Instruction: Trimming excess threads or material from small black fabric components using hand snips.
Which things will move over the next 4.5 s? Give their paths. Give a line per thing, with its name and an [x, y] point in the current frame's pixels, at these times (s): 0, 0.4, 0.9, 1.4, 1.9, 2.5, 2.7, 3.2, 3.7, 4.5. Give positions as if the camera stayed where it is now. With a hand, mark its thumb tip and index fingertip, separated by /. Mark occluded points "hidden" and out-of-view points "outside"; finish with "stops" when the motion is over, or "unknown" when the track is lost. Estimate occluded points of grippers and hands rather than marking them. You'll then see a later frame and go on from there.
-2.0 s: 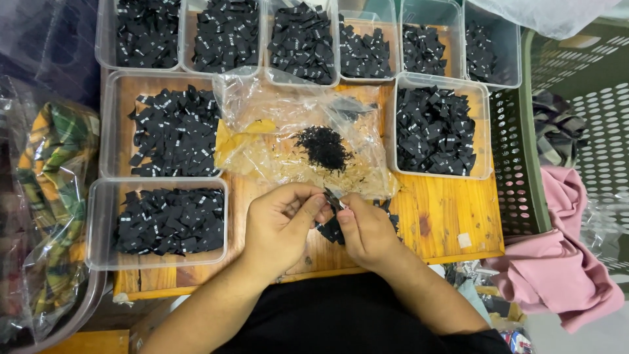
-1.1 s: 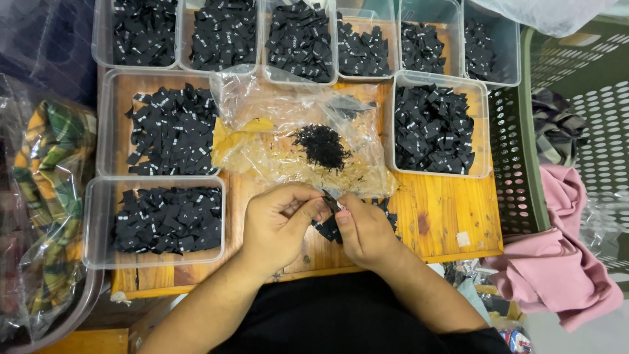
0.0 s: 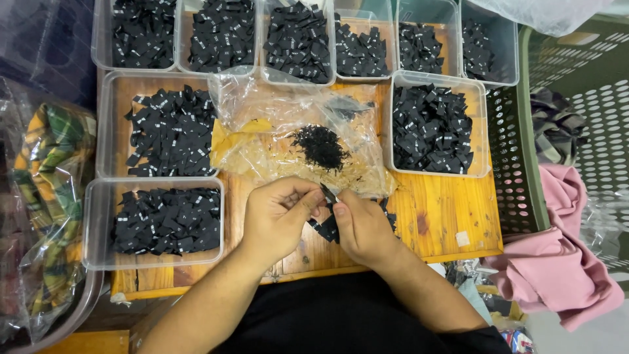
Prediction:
pink-handled thread snips: [337, 202] [335, 198] [341, 191] [347, 191] [357, 196] [364, 189] [373, 186] [371, 198] [359, 203] [380, 190]
small black fabric label: [323, 191] [321, 187] [318, 180] [316, 178] [321, 181] [334, 190] [337, 186] [323, 81] hidden hidden
left hand: [321, 192]/[326, 192] [322, 190]/[325, 191] [314, 183]/[320, 179] [284, 174]/[318, 170] [318, 193]/[323, 176] [328, 200]/[328, 177] [329, 199]/[327, 175] [348, 77]/[355, 60] [328, 59]/[345, 61] [323, 185]/[331, 171]
right hand: [342, 203]/[336, 213] [340, 200]/[337, 213] [351, 191]/[342, 212] [359, 188]/[345, 212] [343, 200]/[345, 198] [340, 194]/[342, 190] [346, 190]/[346, 185] [348, 208]/[348, 195] [341, 212]/[342, 205] [358, 196]/[355, 194]

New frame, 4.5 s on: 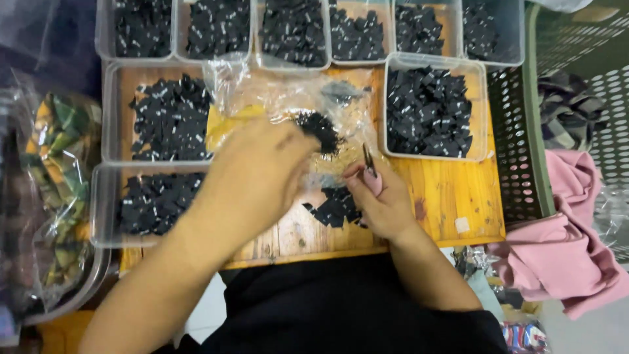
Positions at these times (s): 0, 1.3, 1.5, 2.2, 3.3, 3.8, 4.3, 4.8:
pink-handled thread snips: [371, 172] [357, 166] [359, 164] [339, 173] [321, 183] stops
small black fabric label: hidden [323, 173] [325, 171] [306, 164] [303, 171] stops
left hand: [310, 165]/[319, 151] [310, 172]/[319, 178] [306, 172]/[318, 173] [301, 164]/[304, 153] [296, 173]/[299, 166] stops
right hand: [350, 179]/[347, 176] [335, 177]/[330, 175] [334, 176]/[331, 171] [336, 174]/[322, 171] [319, 183]/[314, 187] stops

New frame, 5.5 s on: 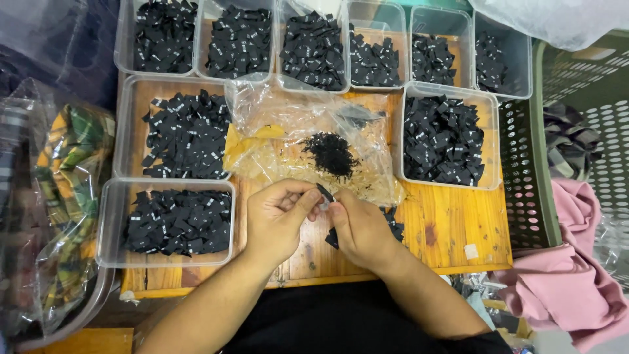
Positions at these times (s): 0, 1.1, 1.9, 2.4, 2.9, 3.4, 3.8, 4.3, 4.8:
pink-handled thread snips: [331, 200] [362, 199] [368, 195] [369, 192] [339, 206] stops
small black fabric label: [320, 189] [335, 197] [337, 203] [335, 197] [324, 192] stops
left hand: [316, 190]/[319, 187] [330, 202]/[335, 188] [334, 215]/[331, 174] [335, 207]/[337, 192] [319, 193]/[323, 185] stops
right hand: [334, 204]/[330, 212] [343, 198]/[339, 188] [344, 202]/[342, 193] [345, 197]/[340, 196] [340, 207]/[333, 207] [339, 207]/[332, 209] [341, 205]/[330, 211] [340, 204]/[331, 212] [339, 204]/[335, 215]

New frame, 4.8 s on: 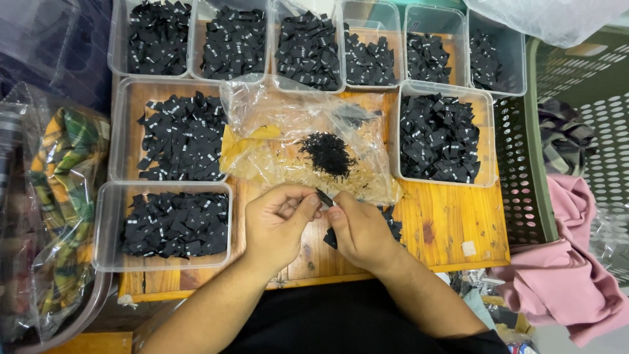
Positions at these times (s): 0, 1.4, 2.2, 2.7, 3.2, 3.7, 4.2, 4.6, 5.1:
pink-handled thread snips: [331, 204] [331, 201] [336, 199] [332, 201] [332, 201] [345, 193] [362, 198] [364, 191] [369, 194]
small black fabric label: [319, 194] [319, 190] [321, 190] [321, 191] [320, 191] [317, 189] [325, 192] [331, 197] [335, 199]
left hand: [316, 197]/[318, 191] [314, 191]/[317, 189] [316, 193]/[318, 190] [316, 194]/[319, 190] [315, 193]/[318, 190] [307, 187]/[318, 183] [320, 206]/[327, 184] [333, 207]/[330, 183] [327, 204]/[319, 185]
right hand: [336, 205]/[332, 215] [334, 204]/[329, 214] [342, 200]/[336, 213] [337, 203]/[333, 213] [334, 204]/[335, 213] [352, 196]/[342, 212] [339, 200]/[340, 184] [340, 193]/[340, 188] [342, 196]/[341, 192]

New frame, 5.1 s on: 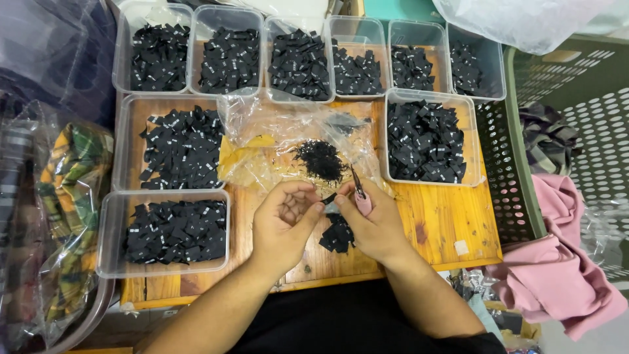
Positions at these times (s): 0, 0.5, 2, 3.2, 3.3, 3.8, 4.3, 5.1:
pink-handled thread snips: [361, 194] [366, 190] [338, 217] [387, 202] [388, 201] [388, 199] [369, 209] [356, 192]
small black fabric label: hidden hidden hidden hidden hidden hidden [340, 216] [329, 179]
left hand: [321, 204]/[313, 186] [328, 206]/[319, 185] [192, 83]/[205, 79] [346, 234]/[339, 224] [344, 234]/[338, 224] [337, 226]/[338, 226] [330, 223]/[334, 220] [326, 180]/[330, 177]
right hand: [335, 196]/[334, 192] [345, 191]/[343, 189] [323, 226]/[321, 196] [366, 203]/[363, 182] [367, 203]/[364, 183] [368, 202]/[361, 183] [347, 221]/[343, 208] [360, 190]/[342, 204]

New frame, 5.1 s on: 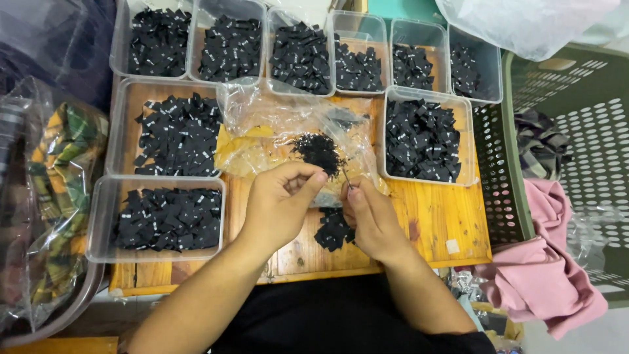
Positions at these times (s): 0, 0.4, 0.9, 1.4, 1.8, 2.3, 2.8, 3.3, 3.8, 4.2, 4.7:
pink-handled thread snips: [352, 189] [341, 192] [336, 193] [336, 192] [337, 192] [341, 189] [336, 191] [337, 191] [334, 189] [338, 189] [354, 186]
small black fabric label: [325, 175] [323, 172] [325, 177] [326, 176] [326, 176] [326, 174] [327, 175] [327, 175] [325, 175] [325, 174] [312, 175]
left hand: [323, 176]/[327, 173] [317, 172]/[322, 166] [319, 179]/[323, 173] [321, 180]/[324, 175] [321, 179]/[324, 174] [318, 177]/[321, 172] [320, 178]/[323, 173] [323, 178]/[326, 175] [320, 177]/[323, 174] [320, 176]/[323, 174] [316, 175]/[318, 155]
right hand: [356, 187]/[337, 201] [348, 192]/[335, 202] [341, 194]/[332, 201] [340, 194]/[333, 204] [340, 195]/[334, 204] [350, 189]/[336, 208] [344, 191]/[333, 206] [344, 191]/[334, 206] [341, 189]/[334, 208] [348, 188]/[337, 209] [363, 186]/[343, 191]

